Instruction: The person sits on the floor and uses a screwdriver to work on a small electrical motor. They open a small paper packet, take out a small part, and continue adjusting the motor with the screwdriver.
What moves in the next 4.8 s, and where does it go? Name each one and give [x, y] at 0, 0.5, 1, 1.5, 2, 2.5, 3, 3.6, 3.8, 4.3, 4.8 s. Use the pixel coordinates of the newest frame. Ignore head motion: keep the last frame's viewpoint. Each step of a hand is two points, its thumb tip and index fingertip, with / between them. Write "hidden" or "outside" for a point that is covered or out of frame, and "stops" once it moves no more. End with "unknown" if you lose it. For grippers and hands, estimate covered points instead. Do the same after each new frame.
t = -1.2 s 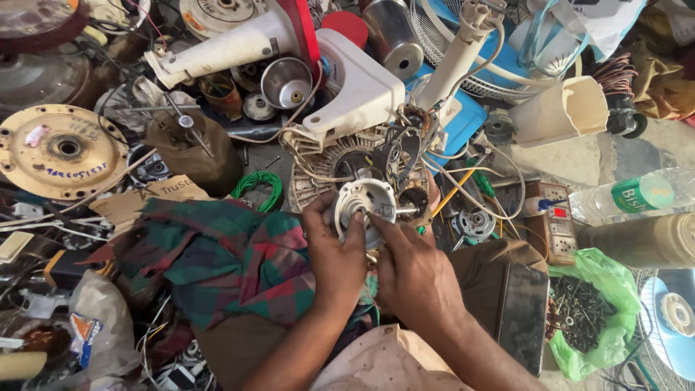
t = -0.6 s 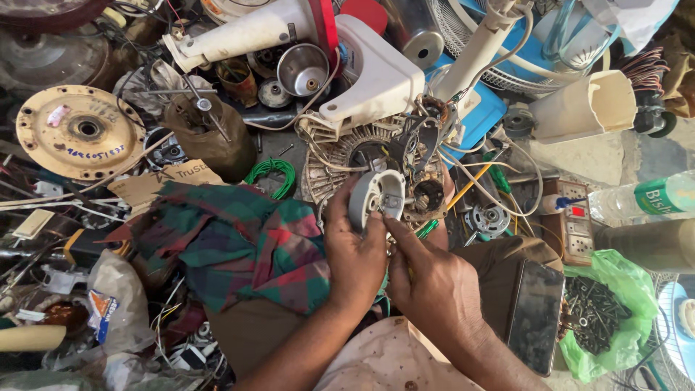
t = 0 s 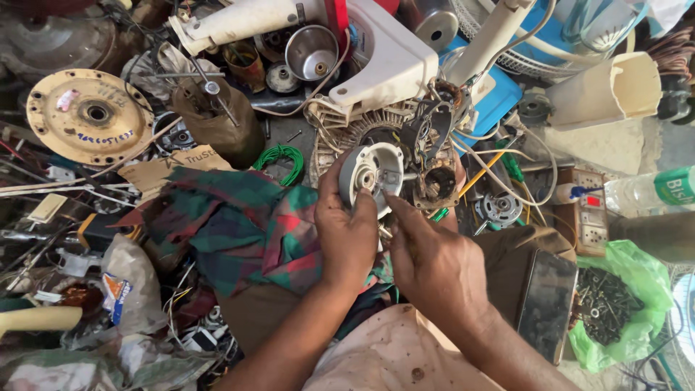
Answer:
round grey metal motor end cover: [372, 178] [396, 175] [407, 190] [411, 186] [418, 180] [413, 184] [410, 181] [414, 190] [413, 190] [413, 189] [414, 183]
yellow-handled screwdriver: hidden hidden [574, 202] [493, 183] [480, 190] [504, 177] [445, 195] [488, 175] [484, 182] [479, 204] [456, 261]
left hand: [363, 192]/[351, 155] [382, 187]/[380, 147] [387, 179]/[394, 145] [393, 178]/[392, 137] [408, 183]/[406, 144] [397, 178]/[396, 146] [406, 187]/[407, 156] [403, 179]/[401, 151] [401, 182]/[398, 149] [397, 180]/[396, 153] [392, 173]/[395, 150]
right hand: [398, 234]/[393, 199] [416, 236]/[412, 196] [535, 217]/[521, 199] [455, 187]/[465, 171] [442, 195]/[455, 181] [463, 186]/[472, 169] [428, 201]/[435, 183] [449, 186]/[456, 169] [439, 194]/[445, 182] [443, 206]/[451, 192] [432, 244]/[432, 227]

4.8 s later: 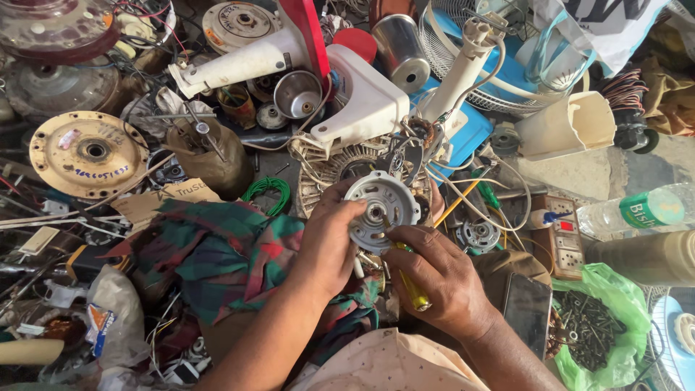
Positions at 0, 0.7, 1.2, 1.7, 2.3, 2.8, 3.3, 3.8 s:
round grey metal motor end cover: [380, 212] [387, 209] [388, 211] [383, 212] [385, 211] [387, 214] [339, 216] hidden
yellow-handled screwdriver: [408, 280] [422, 282] [424, 282] [407, 283] [419, 276] [466, 290] outside outside
left hand: [360, 202]/[363, 182] [369, 205]/[368, 180] [367, 208]/[368, 183] [362, 212]/[360, 188] [363, 212]/[363, 187] [365, 211]/[371, 186] [341, 209]/[342, 189] unknown
right hand: [394, 267]/[389, 250] [408, 274]/[396, 252] [411, 276]/[400, 254] [401, 272]/[388, 249] [407, 268]/[393, 250] [432, 273]/[438, 255] [582, 387]/outside [603, 372]/[620, 360]

